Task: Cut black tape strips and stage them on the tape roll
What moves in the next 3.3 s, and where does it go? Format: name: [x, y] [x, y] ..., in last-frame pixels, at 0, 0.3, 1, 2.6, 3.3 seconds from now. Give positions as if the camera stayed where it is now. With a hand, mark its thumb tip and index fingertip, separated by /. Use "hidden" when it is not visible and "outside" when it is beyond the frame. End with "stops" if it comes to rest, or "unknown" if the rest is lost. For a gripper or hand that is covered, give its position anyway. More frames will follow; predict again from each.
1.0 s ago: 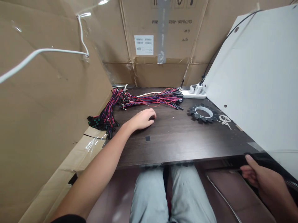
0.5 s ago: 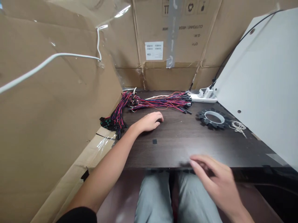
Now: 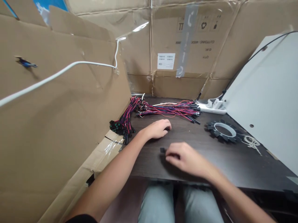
red, black and blue wire harness: hidden hidden [156, 93] [177, 50] [191, 143]
left hand: [166, 131]/[170, 131] [165, 130]/[169, 131] [162, 123]/[165, 125] [146, 112]/[145, 113] [184, 141]/[182, 138]
right hand: [167, 156]/[166, 159] [171, 111]/[168, 113] [162, 93]/[162, 95] [183, 69]/[176, 71] [208, 137]/[200, 137]

